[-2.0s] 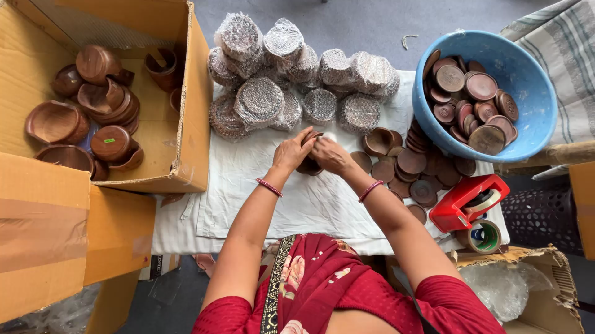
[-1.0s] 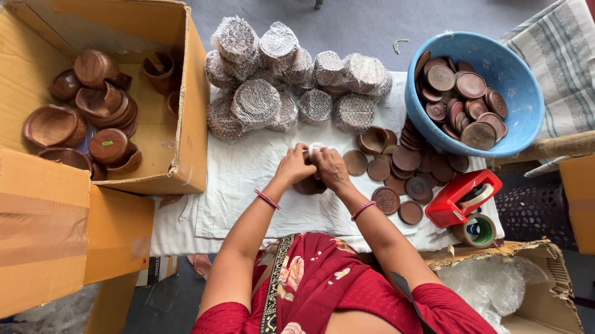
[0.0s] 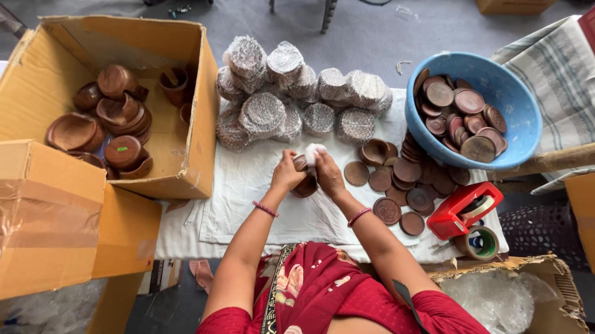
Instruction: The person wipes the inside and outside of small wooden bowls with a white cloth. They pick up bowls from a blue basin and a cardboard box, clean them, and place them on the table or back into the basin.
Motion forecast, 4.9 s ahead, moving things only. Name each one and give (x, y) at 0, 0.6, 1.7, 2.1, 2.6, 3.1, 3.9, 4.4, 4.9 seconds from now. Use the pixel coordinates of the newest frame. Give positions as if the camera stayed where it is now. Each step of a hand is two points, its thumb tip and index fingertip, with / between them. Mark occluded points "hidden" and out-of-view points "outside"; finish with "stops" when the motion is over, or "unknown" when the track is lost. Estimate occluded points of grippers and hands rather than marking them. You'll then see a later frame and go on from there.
notched round wooden bowl: (304, 178) (311, 172) (317, 169) (318, 170) (316, 168) (308, 176) (310, 174) stops
small white wiping cloth: (314, 153) (318, 151) (331, 152) (327, 155) (321, 147) (318, 155) (321, 154) (321, 160) (314, 149)
left hand: (303, 171)/(292, 153) (299, 169)/(303, 149) (312, 176)/(306, 148) (313, 177)/(311, 148) (314, 178)/(309, 148) (299, 168)/(303, 152) (302, 167)/(307, 152) (301, 169)/(303, 151) (314, 174)/(303, 159)
right hand: (317, 165)/(315, 152) (320, 159)/(322, 150) (334, 164)/(329, 150) (327, 165)/(329, 158) (326, 161)/(324, 149) (324, 162)/(321, 151) (322, 161)/(321, 150) (320, 164)/(322, 152) (322, 157)/(315, 143)

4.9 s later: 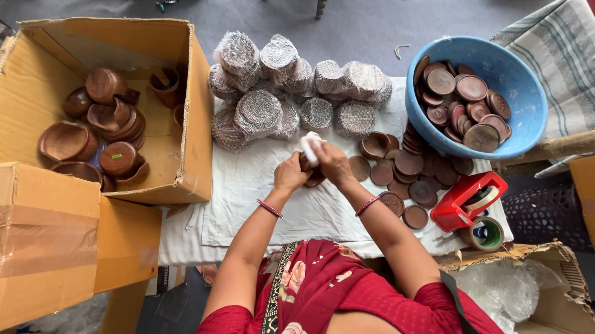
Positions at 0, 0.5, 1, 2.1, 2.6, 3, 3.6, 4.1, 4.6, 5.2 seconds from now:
notched round wooden bowl: (311, 171) (309, 162) (315, 161) (314, 162) (301, 161) stops
small white wiping cloth: (311, 147) (316, 143) (319, 143) (322, 145) (321, 171) (291, 162) (291, 152) (290, 151) (317, 162) (314, 146)
left hand: (312, 172)/(300, 157) (312, 172)/(301, 152) (310, 172)/(304, 153) (306, 173)/(298, 155) (293, 162)/(283, 156) (279, 147)/(290, 156) (280, 148)/(289, 160) (293, 152)/(286, 158) (294, 151)/(279, 142) (281, 155)/(292, 154)
right hand: (319, 154)/(312, 140) (323, 153)/(317, 139) (321, 152)/(321, 136) (316, 159)/(321, 146) (328, 174)/(330, 166) (300, 176)/(291, 170) (291, 167)/(289, 162) (294, 163)/(290, 156) (318, 153)/(322, 145) (310, 154)/(313, 146)

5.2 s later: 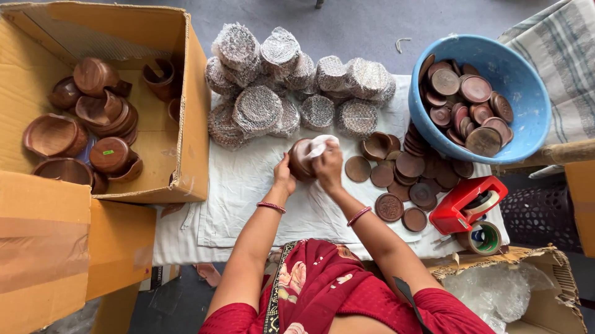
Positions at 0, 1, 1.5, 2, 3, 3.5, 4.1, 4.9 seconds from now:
notched round wooden bowl: (303, 159) (298, 158) (302, 156) (300, 173) (298, 157) (305, 153) (297, 161) (307, 156)
small white wiping cloth: (320, 146) (289, 142) (287, 150) (305, 147) (295, 137) (305, 169) (287, 143) (276, 143)
left hand: (285, 152)/(295, 150) (263, 149)/(286, 145) (261, 151)/(289, 150) (295, 158)/(292, 149) (277, 139)/(293, 141) (282, 142)/(298, 143) (271, 143)/(293, 143) (272, 146)/(292, 144)
right hand: (316, 154)/(319, 145) (281, 152)/(279, 141) (282, 176)/(276, 163) (301, 158)/(313, 142) (292, 144)/(302, 125) (314, 181)/(308, 179) (288, 154)/(288, 138) (278, 159)/(278, 140)

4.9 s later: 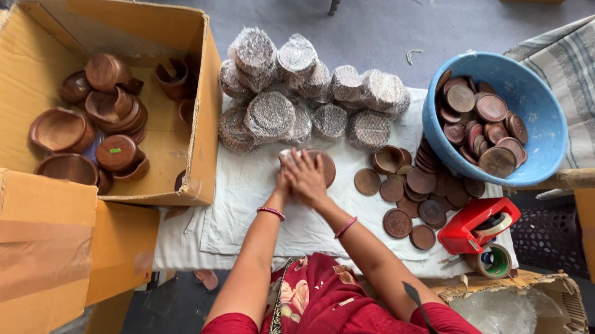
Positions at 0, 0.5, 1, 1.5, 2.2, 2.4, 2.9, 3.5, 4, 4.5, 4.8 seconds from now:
notched round wooden bowl: (316, 170) (317, 167) (317, 168) (316, 168) (312, 170) (307, 174) (305, 174) (324, 182) stops
small white wiping cloth: (287, 156) (291, 156) (296, 158) (291, 156) (303, 181) (313, 151) (308, 146) (346, 158) (326, 181) (315, 170) (331, 177)
left hand: (282, 158)/(302, 156) (277, 155)/(297, 152) (278, 157)/(301, 155) (277, 157)/(297, 153) (270, 159)/(301, 158) (273, 157)/(301, 157) (279, 156)/(301, 156) (323, 208)/(329, 200) (325, 207)/(300, 163) (325, 208)/(301, 164) (321, 202)/(301, 164)
right hand: (288, 172)/(290, 153) (289, 173)/(294, 154) (289, 175)/(299, 154) (285, 171)/(293, 150) (311, 188)/(311, 179) (310, 163)/(315, 149) (306, 154)/(313, 143) (348, 148)/(355, 152) (323, 196)/(326, 195) (315, 192)/(312, 186) (316, 184)/(319, 183)

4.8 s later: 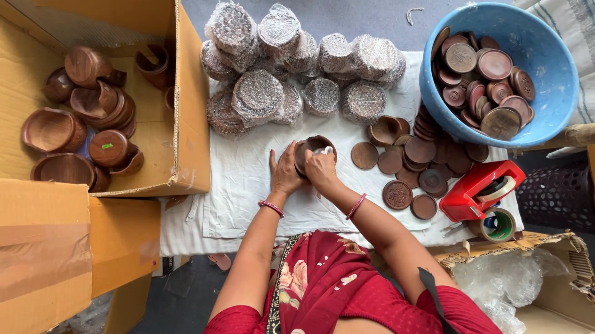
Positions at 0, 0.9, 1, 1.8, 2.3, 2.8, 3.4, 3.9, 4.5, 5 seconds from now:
notched round wooden bowl: (314, 156) (314, 161) (315, 161) (315, 161) (317, 167) (318, 165) (317, 165) (326, 162) (315, 162) (312, 155)
small white wiping cloth: (324, 152) (317, 156) (314, 154) (323, 157) (316, 145) (322, 154) (330, 162) (327, 147) (311, 138) (318, 157)
left hand: (315, 178)/(292, 141) (321, 187)/(293, 145) (321, 188)/(293, 144) (323, 189)/(294, 145) (321, 195)/(299, 144) (322, 196)/(298, 146) (321, 193)/(304, 148) (319, 182)/(307, 148) (323, 185)/(293, 141) (323, 183)/(292, 140)
right hand: (310, 160)/(313, 159) (319, 144)/(324, 141) (314, 143)/(315, 139) (326, 152)/(333, 148) (307, 149)/(306, 147) (321, 142)/(322, 142) (332, 154)/(341, 153) (325, 137)/(324, 133) (304, 145)/(307, 135) (319, 145)/(331, 139)

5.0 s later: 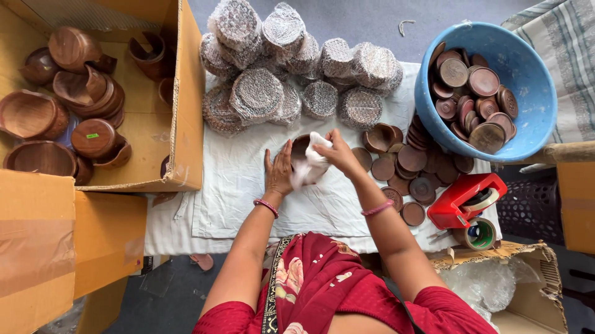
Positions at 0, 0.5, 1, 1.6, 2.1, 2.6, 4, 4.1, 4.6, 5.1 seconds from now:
small white wiping cloth: (311, 158) (306, 152) (304, 149) (292, 154) (321, 141) (312, 158) (283, 139) (286, 134) (284, 140) (279, 153)
left hand: (316, 184)/(286, 140) (315, 181)/(292, 144) (312, 181)/(285, 143) (222, 217)/(206, 206) (315, 184)/(314, 144) (272, 147)/(286, 144) (255, 144)/(281, 142) (254, 143)/(278, 143) (261, 144)/(282, 145) (251, 142)/(283, 144)
right hand: (314, 146)/(325, 141) (303, 158)/(304, 149) (303, 160)/(305, 153) (302, 163)/(295, 156) (318, 134)/(325, 130) (308, 157)/(317, 152) (275, 165)/(276, 153) (275, 150)/(280, 135) (277, 165)/(279, 150) (281, 180)/(277, 172)

